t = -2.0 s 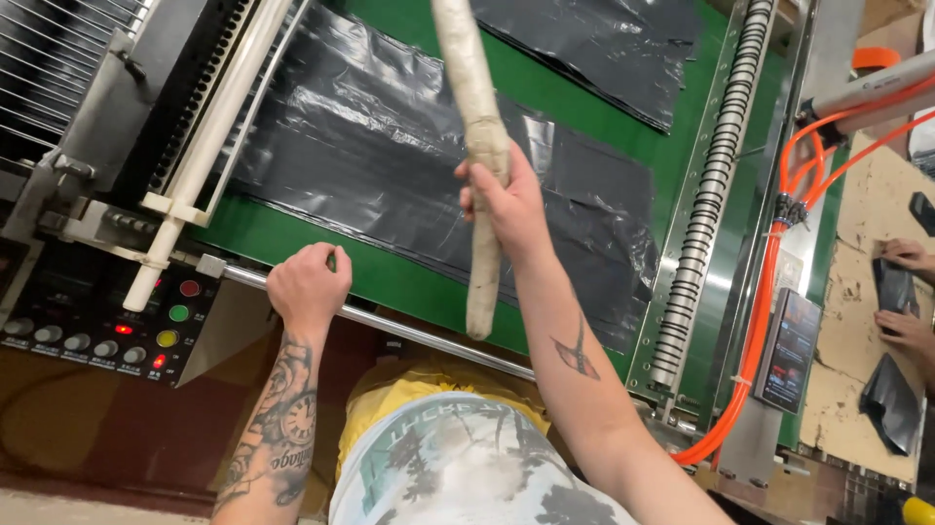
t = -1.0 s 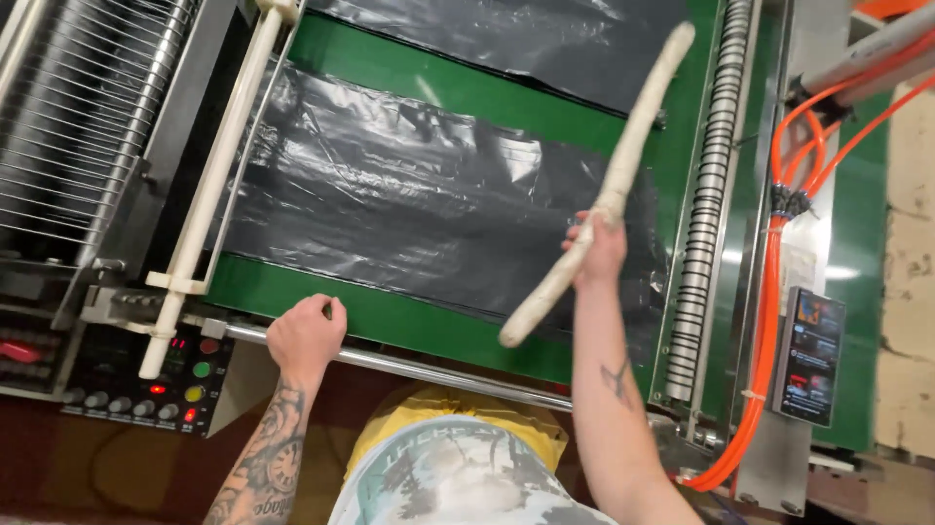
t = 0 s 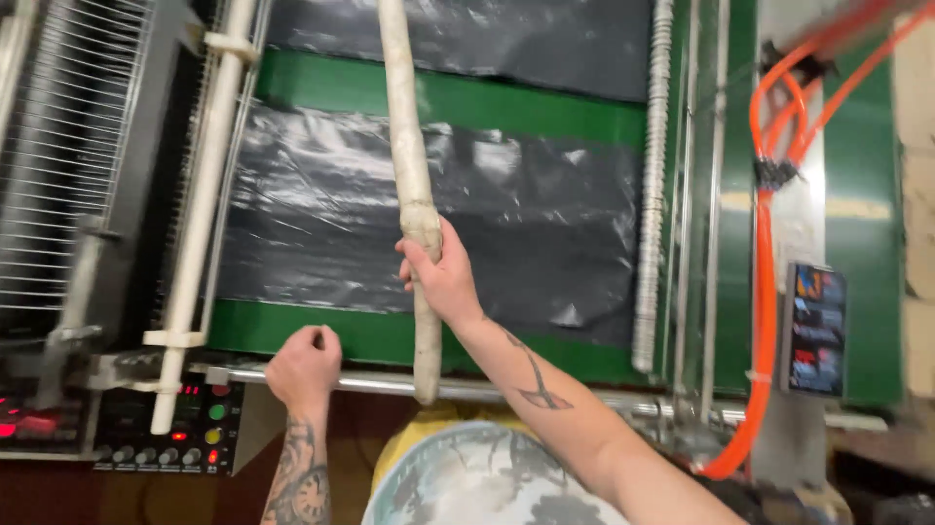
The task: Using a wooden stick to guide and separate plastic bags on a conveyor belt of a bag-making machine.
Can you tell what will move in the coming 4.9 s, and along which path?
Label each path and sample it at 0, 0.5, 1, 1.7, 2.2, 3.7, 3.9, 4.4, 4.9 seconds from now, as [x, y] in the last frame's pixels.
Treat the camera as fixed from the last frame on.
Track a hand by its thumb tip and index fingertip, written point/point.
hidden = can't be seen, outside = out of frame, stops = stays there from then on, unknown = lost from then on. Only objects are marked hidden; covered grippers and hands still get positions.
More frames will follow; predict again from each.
long pale tape-wrapped wooden stick: [411, 168] [270, 255] [376, 193] [359, 221] [387, 258] [238, 207] [216, 170] [447, 128] [529, 155]
left hand: [326, 333]/[325, 338] [327, 345]/[342, 308] [343, 360]/[324, 356] [340, 357]/[313, 342] [447, 134]/[433, 105] [284, 292]/[230, 268] [251, 240]/[192, 207] [458, 158]/[428, 133] [530, 156]/[527, 136]
right hand: [409, 244]/[421, 212] [362, 419]/[345, 345] [793, 380]/[783, 370] [862, 404]/[910, 359] [809, 464]/[793, 455] [490, 324]/[494, 304] [494, 321]/[494, 308] [470, 361]/[482, 367] [487, 316]/[493, 312]

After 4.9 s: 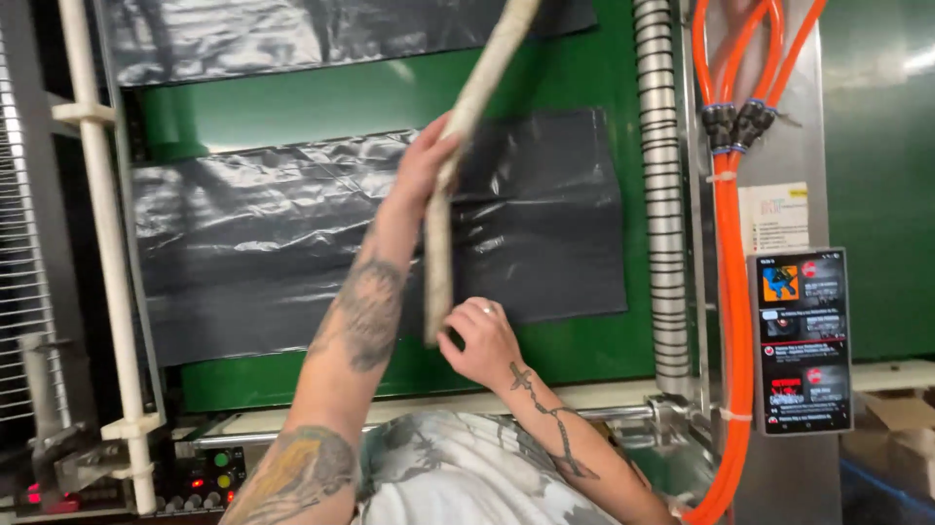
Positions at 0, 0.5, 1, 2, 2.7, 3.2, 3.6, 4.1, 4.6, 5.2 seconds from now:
long pale tape-wrapped wooden stick: [459, 134] [95, 215] [216, 141] [227, 291] [395, 126] [470, 186] [255, 340] [209, 167] [503, 169] [249, 328]
left hand: [458, 138]/[453, 112] [146, 280]/[78, 244] [249, 190]/[204, 156] [250, 370]/[212, 348] [418, 150]/[387, 125] [479, 211]/[477, 181] [299, 400]/[259, 378] [242, 196]/[209, 172] [500, 186]/[503, 168] [292, 409]/[248, 387]
right hand: [440, 335]/[447, 327] [452, 338]/[456, 314] [431, 365]/[453, 365] [455, 338]/[460, 308] [513, 399]/[524, 398] [518, 402]/[534, 414] [494, 387]/[502, 352] [492, 380]/[509, 362] [498, 409]/[505, 406] [471, 361]/[482, 334]

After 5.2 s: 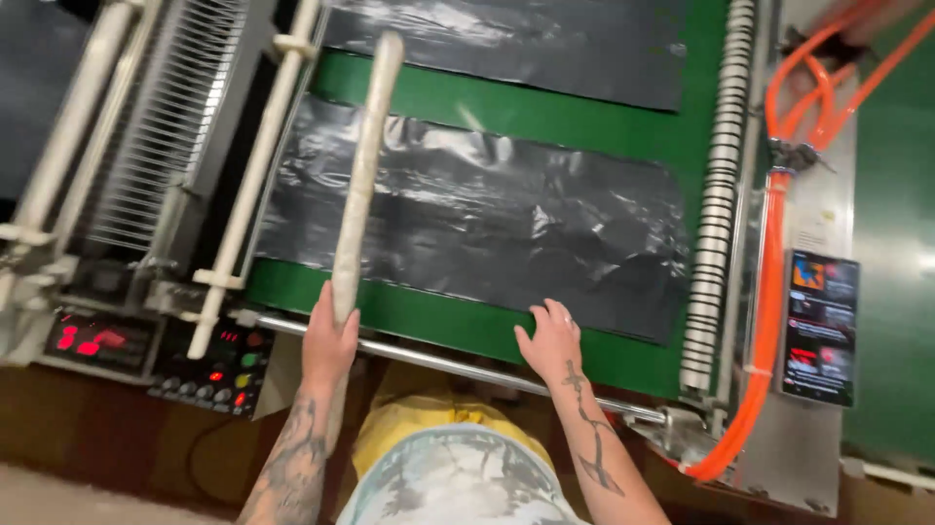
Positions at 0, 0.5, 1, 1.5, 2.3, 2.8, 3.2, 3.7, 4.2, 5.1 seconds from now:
long pale tape-wrapped wooden stick: [352, 233] [318, 149] [596, 153] [392, 228] [484, 142] [518, 212] [353, 221] [344, 122] [582, 184] [280, 180]
left hand: [357, 314]/[328, 283] [335, 205]/[304, 172] [603, 170]/[600, 140] [381, 300]/[365, 264] [489, 166]/[478, 147] [512, 239]/[510, 196] [360, 300]/[335, 275] [357, 173]/[328, 140] [582, 193]/[576, 176] [305, 224]/[270, 196]
right hand: [519, 328]/[532, 312] [521, 328]/[530, 315] [525, 323]/[529, 319] [515, 328]/[531, 304] [519, 321]/[529, 311] [517, 308]/[526, 295] [513, 330]/[531, 298] [517, 326]/[531, 297] [526, 328]/[545, 294] [515, 312]/[538, 289]

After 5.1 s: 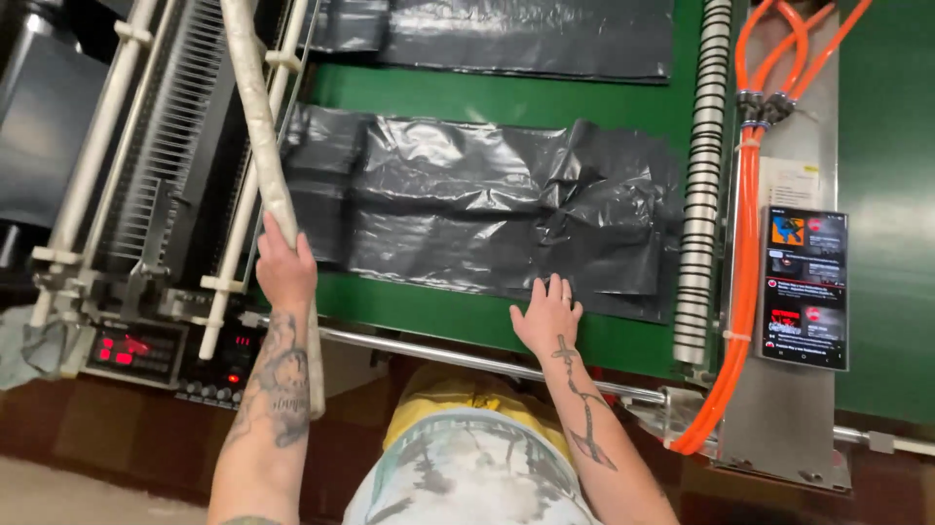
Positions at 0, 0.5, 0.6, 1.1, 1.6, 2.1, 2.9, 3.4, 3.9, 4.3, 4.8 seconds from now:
long pale tape-wrapped wooden stick: [275, 197] [578, 141] [599, 157] [362, 221] [276, 151] [579, 142] [320, 238] [326, 115] [382, 136] [330, 254] [342, 191]
left hand: [302, 237]/[267, 212] [568, 180]/[571, 145] [600, 174]/[597, 136] [355, 292]/[338, 262] [293, 214]/[264, 184] [592, 158]/[569, 135] [345, 302]/[310, 281] [338, 143]/[310, 115] [365, 197]/[351, 160] [338, 317]/[308, 299] [350, 295]/[324, 273]
right hand: [514, 310]/[538, 285] [530, 309]/[539, 292] [530, 306]/[539, 294] [509, 301]/[533, 281] [507, 319]/[527, 292] [534, 320]/[543, 298] [514, 311]/[538, 285] [517, 310]/[531, 291] [516, 347]/[547, 381] [523, 354]/[545, 389] [545, 345]/[565, 376]

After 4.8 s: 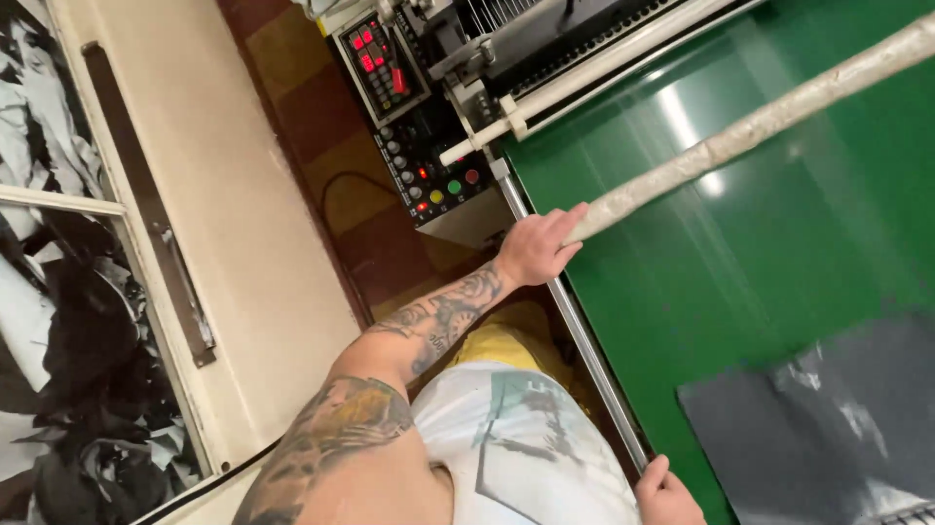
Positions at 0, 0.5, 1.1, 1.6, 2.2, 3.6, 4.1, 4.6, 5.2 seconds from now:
long pale tape-wrapped wooden stick: [694, 163] [659, 160] outside [876, 328] [635, 134] [916, 317] [622, 140] [838, 124] [850, 292]
left hand: [579, 245]/[585, 208] [564, 232]/[570, 194] [915, 334]/[929, 319] [833, 340]/[877, 302] [575, 197]/[589, 141] [910, 339]/outside [558, 201]/[569, 161] [812, 156]/[822, 126] [799, 300]/[846, 262]
right hand: [662, 455]/[641, 482] [662, 444]/[639, 480] [659, 443]/[642, 476] [659, 448]/[642, 473] [673, 403]/[706, 401] [698, 400]/[694, 410] [670, 387]/[701, 384] [675, 389]/[690, 384] [689, 385]/[712, 385]

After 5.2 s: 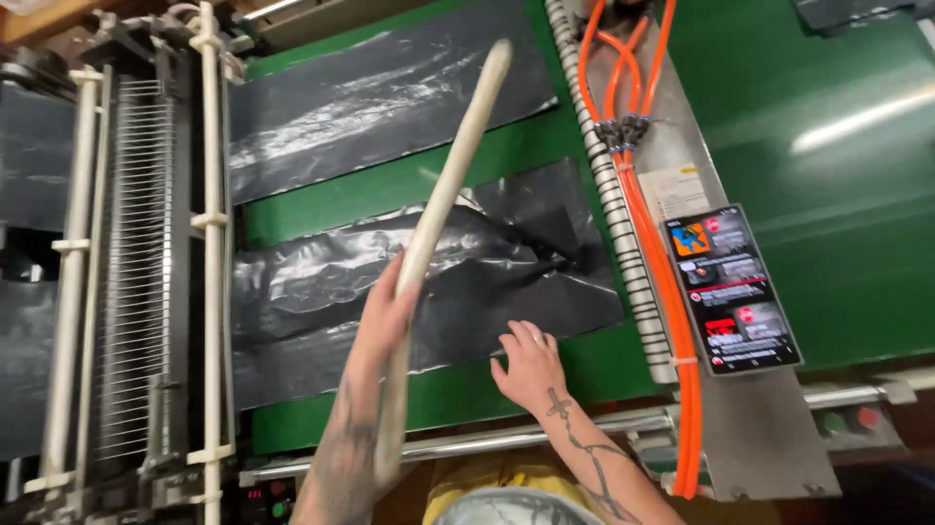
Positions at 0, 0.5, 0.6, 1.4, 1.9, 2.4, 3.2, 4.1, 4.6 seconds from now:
long pale tape-wrapped wooden stick: [419, 255] [245, 340] [221, 331] [508, 184] [316, 356] [218, 294] [402, 260] [243, 174] [489, 214]
left hand: [413, 288]/[401, 252] [287, 402]/[247, 389] [262, 384]/[221, 371] [518, 194]/[503, 167] [334, 432]/[307, 412] [253, 336]/[214, 322] [405, 285]/[391, 254] [254, 294]/[269, 293] [494, 216]/[484, 197]
right hand: [496, 361]/[503, 341] [503, 369]/[508, 342] [502, 368]/[507, 340] [508, 368]/[512, 351] [494, 366]/[502, 341] [498, 366]/[504, 348] [484, 364]/[491, 358] [494, 366]/[501, 344] [512, 408]/[526, 407]

